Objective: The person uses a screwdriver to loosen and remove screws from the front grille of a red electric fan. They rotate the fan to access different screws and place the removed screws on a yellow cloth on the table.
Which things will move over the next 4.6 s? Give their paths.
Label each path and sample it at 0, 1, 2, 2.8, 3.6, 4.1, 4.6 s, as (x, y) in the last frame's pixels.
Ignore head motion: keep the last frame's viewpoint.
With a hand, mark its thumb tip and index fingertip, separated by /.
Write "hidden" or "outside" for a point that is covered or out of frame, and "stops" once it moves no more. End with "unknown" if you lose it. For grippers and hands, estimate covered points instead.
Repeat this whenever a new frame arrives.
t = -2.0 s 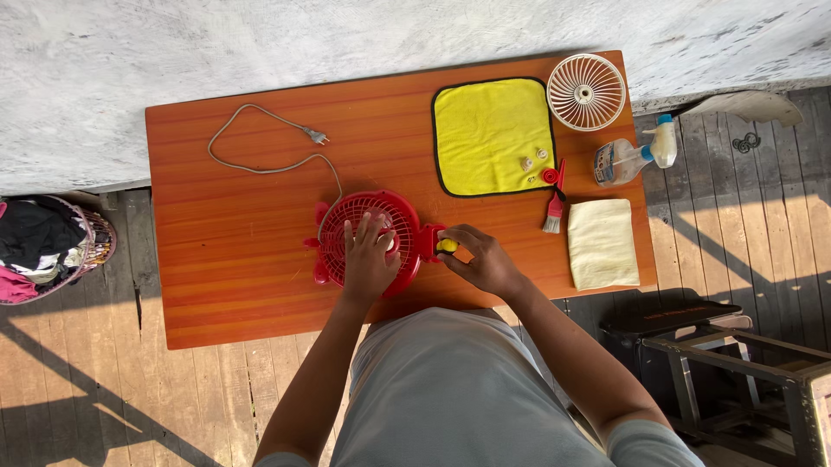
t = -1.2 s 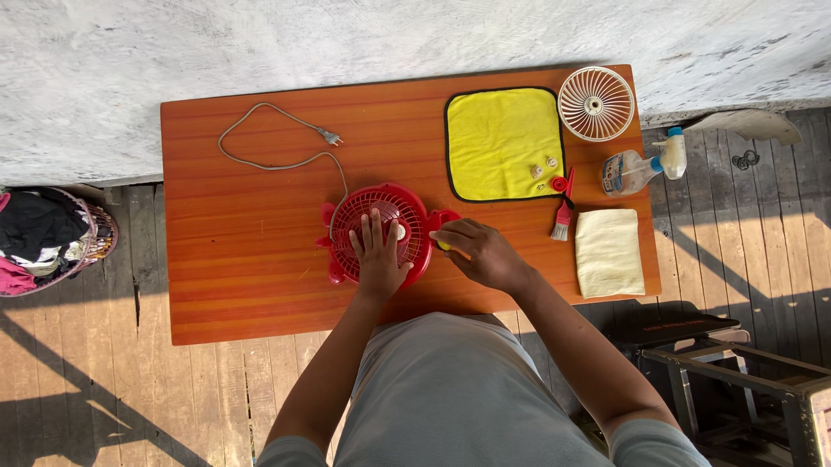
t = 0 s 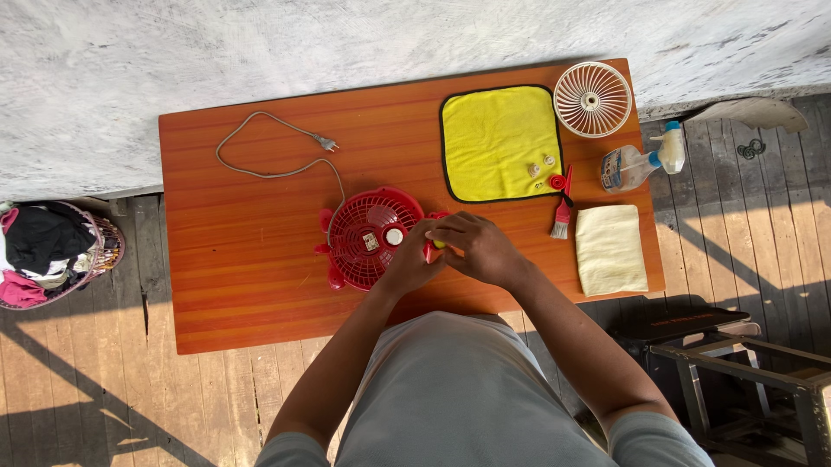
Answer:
yellow and black screwdriver: (439, 243) (444, 247) (440, 243) (446, 241) (487, 222) (534, 223) (489, 250)
left hand: (447, 255)/(444, 228) (450, 256)/(448, 239) (446, 250)/(436, 236) (430, 251)/(430, 228) (434, 261)/(433, 238) (434, 248)/(437, 242) (472, 255)/(479, 248)
right hand: (444, 254)/(429, 234) (449, 258)/(425, 237) (437, 259)/(435, 236) (439, 254)/(445, 230) (481, 224)/(491, 206) (548, 214)/(555, 208) (477, 255)/(481, 249)

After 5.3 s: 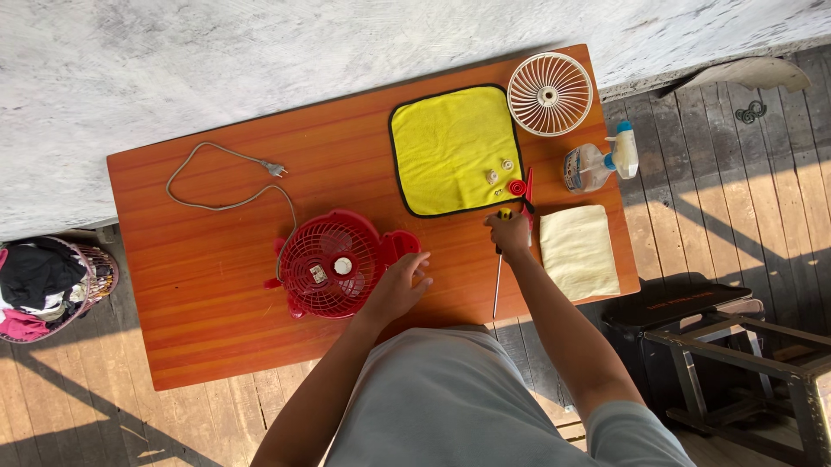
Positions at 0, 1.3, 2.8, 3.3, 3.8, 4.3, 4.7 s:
red electric fan: (332, 263) (333, 269) (331, 284) (328, 286) (307, 306) stops
yellow and black screwdriver: (501, 241) (476, 236) (401, 252) (366, 263) (369, 261) stops
left hand: (431, 282)/(428, 253) (374, 284)/(359, 259) (366, 309)/(352, 266) (365, 309)/(351, 266) (382, 267)/(379, 237) (384, 270)/(385, 254) (383, 268)/(381, 249)
right hand: (485, 219)/(488, 220) (493, 212)/(486, 209) (389, 255)/(397, 239) (371, 276)/(357, 250) (376, 273)/(349, 255) (372, 281)/(355, 272) (369, 275)/(351, 256)

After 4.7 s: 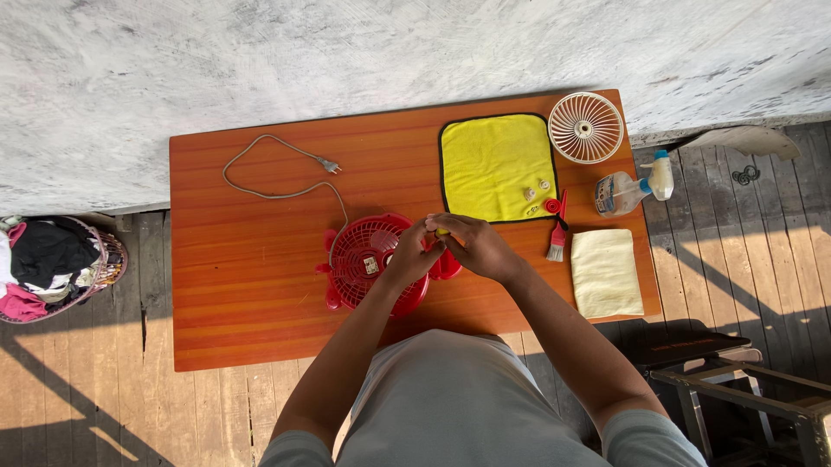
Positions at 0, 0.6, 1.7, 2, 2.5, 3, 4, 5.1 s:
yellow and black screwdriver: (441, 232) (438, 235) (440, 232) (442, 234) (439, 232) (439, 232) (446, 227) (511, 225)
left hand: (446, 242)/(446, 225) (444, 245)/(444, 228) (446, 239)/(444, 222) (448, 241)/(447, 223) (445, 242)/(440, 228) (445, 242)/(444, 229) (414, 257)/(414, 242) (443, 255)/(444, 249)
right hand: (440, 241)/(429, 220) (445, 245)/(434, 229) (443, 242)/(436, 227) (441, 241)/(435, 225) (439, 245)/(435, 230) (443, 241)/(432, 215) (440, 238)/(444, 216) (526, 219)/(529, 207)

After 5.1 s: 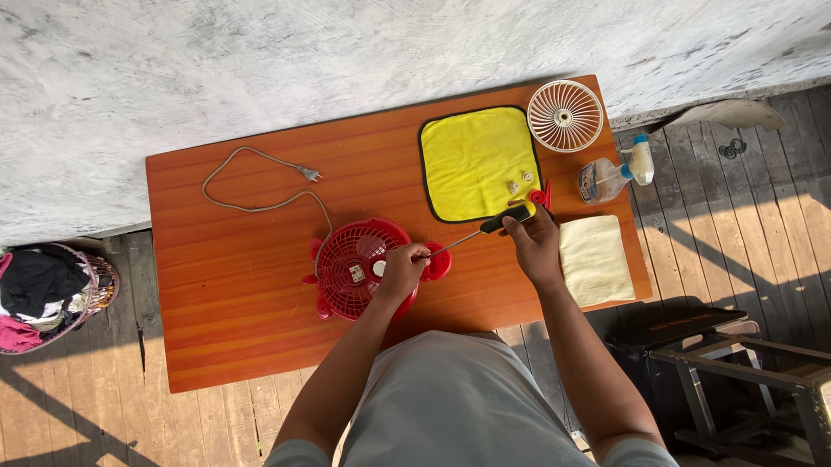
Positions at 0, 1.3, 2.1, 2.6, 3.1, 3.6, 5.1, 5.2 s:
yellow and black screwdriver: (492, 224) (522, 240) (543, 233) (511, 268) (467, 257) (476, 254) (423, 255) (421, 253)
left hand: (430, 258)/(430, 251) (484, 263)/(478, 250) (435, 280)/(433, 270) (355, 269)/(353, 262) (358, 314)/(327, 263) (382, 304)/(327, 268) (409, 277)/(390, 248) (417, 273)/(392, 243)
right hand: (507, 217)/(509, 204) (503, 226)/(505, 226) (529, 216)/(531, 213) (485, 257)/(489, 250) (460, 234)/(457, 234) (484, 233)/(483, 239) (418, 266)/(411, 243) (420, 266)/(411, 243)

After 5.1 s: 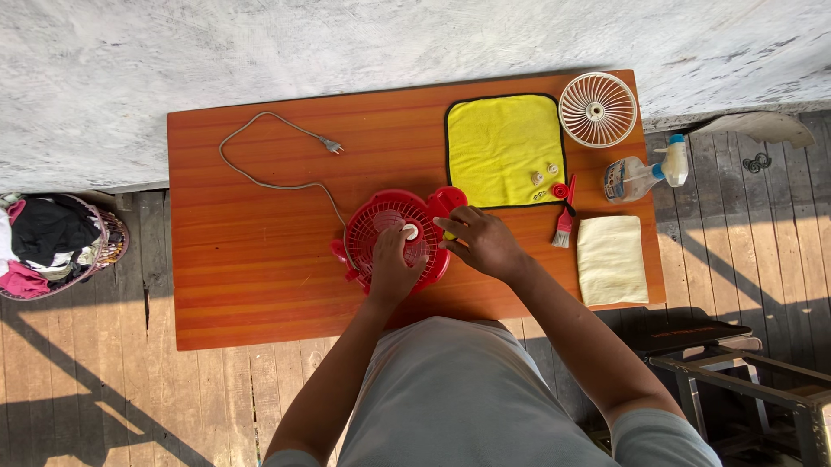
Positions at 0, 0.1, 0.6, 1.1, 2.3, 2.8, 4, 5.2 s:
yellow and black screwdriver: (449, 235) (447, 232) (455, 233) (456, 232) (446, 234) (451, 224) (451, 228) (459, 251)
left hand: (428, 258)/(411, 226) (436, 255)/(415, 222) (459, 240)/(459, 228) (457, 240)/(453, 228) (458, 244)/(457, 231) (458, 238)/(456, 219) (456, 239)/(457, 227) (383, 214)/(357, 215)
right hand: (442, 246)/(438, 221) (445, 246)/(439, 221) (448, 247)/(450, 221) (450, 245)/(447, 222) (453, 245)/(442, 219) (452, 244)/(446, 214) (449, 239)/(441, 218) (458, 263)/(451, 243)

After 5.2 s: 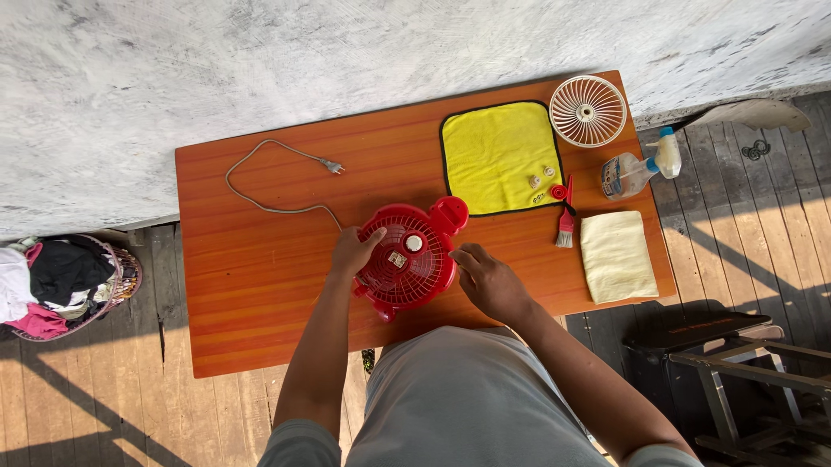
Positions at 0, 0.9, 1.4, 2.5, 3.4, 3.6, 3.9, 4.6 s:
red electric fan: (404, 256) (406, 268) (380, 255) (397, 257) (409, 269) stops
yellow and black screwdriver: (460, 261) (470, 260) (462, 244) (464, 236) (459, 235) (462, 238) (461, 236) (443, 225)
left hand: (384, 230)/(358, 233) (380, 228)/(382, 236) (341, 277)/(339, 263) (367, 247)/(360, 230) (376, 260)/(374, 247) (377, 260)/(373, 246) (380, 258)/(379, 247) (376, 256)/(373, 241)
right hand: (459, 273)/(451, 253) (470, 271)/(468, 257) (480, 256)/(475, 247) (475, 252)/(481, 232) (474, 246)/(480, 218) (475, 240)/(483, 221) (471, 242)/(481, 218) (448, 239)/(453, 212)

